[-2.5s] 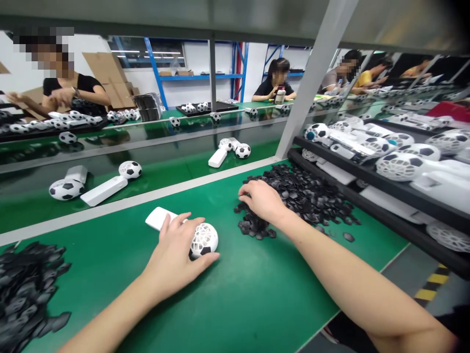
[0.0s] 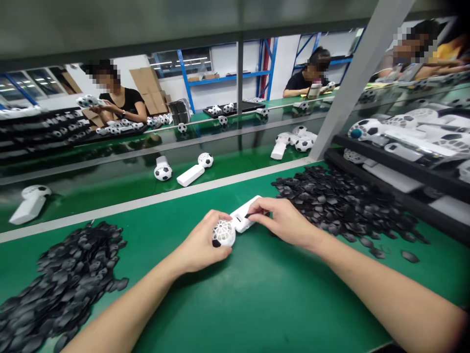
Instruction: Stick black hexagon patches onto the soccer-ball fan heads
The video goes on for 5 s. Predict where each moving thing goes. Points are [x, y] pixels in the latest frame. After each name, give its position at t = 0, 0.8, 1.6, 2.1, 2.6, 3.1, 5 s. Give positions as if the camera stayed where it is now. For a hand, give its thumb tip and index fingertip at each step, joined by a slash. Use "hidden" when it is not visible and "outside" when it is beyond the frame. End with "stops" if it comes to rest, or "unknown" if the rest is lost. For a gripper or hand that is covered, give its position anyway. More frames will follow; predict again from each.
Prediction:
white soccer-ball handheld fan: [234, 224] [234, 222] [251, 219] [250, 217] [166, 154] [148, 171] [226, 156]
black hexagon patch: [248, 216] [230, 237] [233, 239] hidden hidden hidden hidden
left hand: [227, 248]/[232, 221] [231, 242]/[233, 223] [236, 249]/[234, 224] [236, 251]/[235, 221] [162, 168]/[150, 158] [157, 176]/[144, 165] [174, 201]/[169, 191]
right hand: [251, 215]/[250, 217] [234, 238]/[235, 240] [234, 238]/[239, 238] unknown

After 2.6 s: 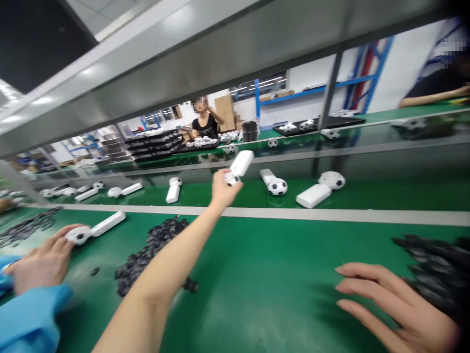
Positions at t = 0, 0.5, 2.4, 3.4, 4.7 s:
white soccer-ball handheld fan: [238, 169] [220, 181] [304, 179] stops
white soccer-ball handheld fan: [124, 190] [124, 190] [124, 190] [124, 190] [167, 182]
left hand: [240, 184]/[232, 173] [230, 189]/[221, 177] [244, 219]/[240, 206] [232, 207]/[223, 190] [171, 180]/[168, 186]
right hand: [342, 301]/[336, 290] [349, 280]/[343, 263] unknown

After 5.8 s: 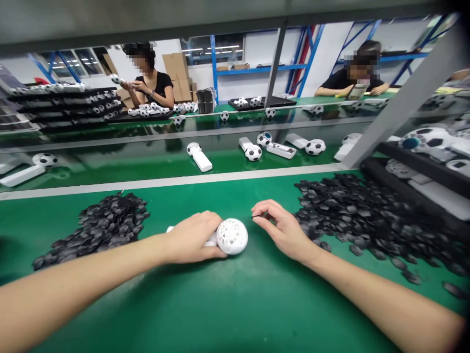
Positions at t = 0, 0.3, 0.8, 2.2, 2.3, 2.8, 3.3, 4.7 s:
white soccer-ball handheld fan: [219, 236] [240, 217] [244, 216] [243, 217] [244, 218] [241, 215] stops
black hexagon patch: [255, 217] [261, 207] [247, 226] [237, 229] [238, 229] [232, 229] [231, 229] hidden
black hexagon patch: hidden hidden hidden [272, 211] [269, 212] [262, 218] [247, 229] [234, 233]
left hand: [224, 252]/[222, 232] [241, 229]/[230, 215] [251, 234]/[246, 205] [230, 225]/[251, 202] [230, 225]/[250, 202] [239, 236]/[249, 202] [254, 239]/[247, 207] [246, 248]/[258, 217]
right hand: [257, 216]/[255, 218] [263, 210]/[263, 210] [250, 227]/[251, 228] [276, 214]/[271, 213] [271, 215]/[267, 213] [268, 219]/[261, 220] [250, 232]/[254, 225] [261, 224]/[259, 227]

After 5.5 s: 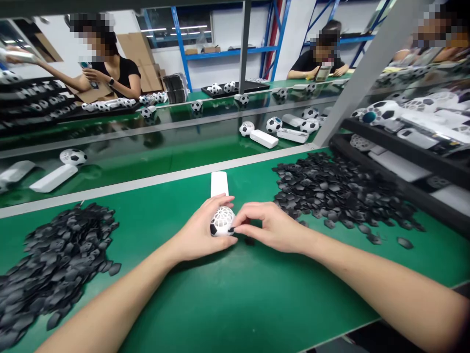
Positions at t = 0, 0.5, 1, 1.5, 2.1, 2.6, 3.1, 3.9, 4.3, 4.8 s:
white soccer-ball handheld fan: [221, 205] [221, 205] [222, 206] [224, 207] [231, 209] [232, 208] [231, 208] [233, 207] [235, 210] [222, 212]
black hexagon patch: [231, 229] [230, 228] [229, 228] [221, 228] [212, 229] [212, 228] [213, 228] [215, 228] [215, 230] hidden
black hexagon patch: [249, 241] [249, 241] [249, 241] [246, 237] [237, 214] [234, 221] [229, 225] [228, 223] [229, 226] hidden
left hand: [233, 239]/[235, 199] [229, 233]/[235, 197] [233, 235]/[235, 200] [230, 233]/[232, 209] [220, 233]/[232, 208] [229, 231]/[232, 208] [228, 229]/[233, 210] [227, 226]/[232, 212] [228, 229]/[233, 213] [206, 194]/[219, 205]
right hand: [237, 228]/[237, 232] [233, 228]/[240, 230] [245, 248]/[250, 236] [253, 240]/[248, 241] [241, 216]/[234, 218] [238, 222]/[236, 225] [233, 223]/[233, 226] [230, 222]/[234, 224] [231, 224]/[236, 224] [240, 223]/[237, 186]

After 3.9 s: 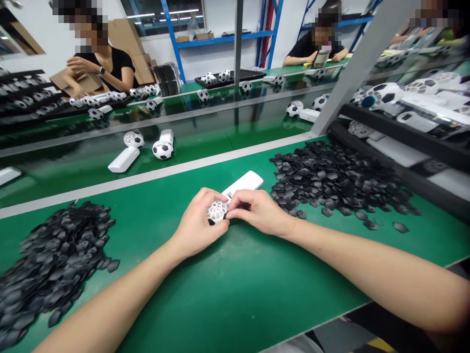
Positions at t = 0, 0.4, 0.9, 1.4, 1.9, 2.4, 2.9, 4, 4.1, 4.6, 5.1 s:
white soccer-ball handheld fan: [229, 200] [229, 202] [218, 205] [218, 201] [210, 192] [209, 201] [210, 203] [220, 221] [220, 222] [223, 221] [230, 221]
left hand: [224, 219]/[229, 205] [226, 222]/[230, 206] [202, 188]/[215, 198] [210, 194]/[209, 192] [213, 194]/[219, 188] [206, 197]/[206, 194] [215, 203]/[209, 194] [236, 223]/[233, 212] [236, 224]/[233, 212] [224, 214]/[234, 205] [229, 240]/[238, 207]
right hand: [227, 215]/[231, 216] [228, 217]/[233, 217] [237, 215]/[233, 179] [237, 211]/[232, 190] [229, 218]/[229, 191] unknown

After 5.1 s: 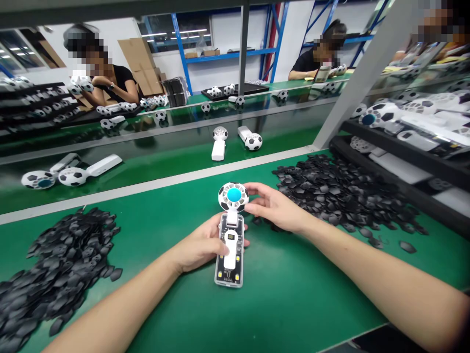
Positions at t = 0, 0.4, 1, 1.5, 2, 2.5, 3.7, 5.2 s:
white soccer-ball handheld fan: [232, 231] [232, 231] [232, 232] [228, 228] [188, 157] [197, 153] stops
left hand: [232, 253]/[241, 219] [234, 255]/[240, 220] [235, 250]/[240, 220] [232, 227]/[236, 215] [193, 151]/[192, 153] [178, 150]/[172, 147] [314, 233]/[303, 187] [245, 241]/[240, 208]
right hand: [246, 207]/[240, 189] [245, 209]/[239, 189] [245, 208]/[240, 189] [244, 208]/[240, 188] [242, 217]/[235, 199] [238, 224]/[227, 210] [354, 234]/[379, 200] [254, 200]/[264, 207]

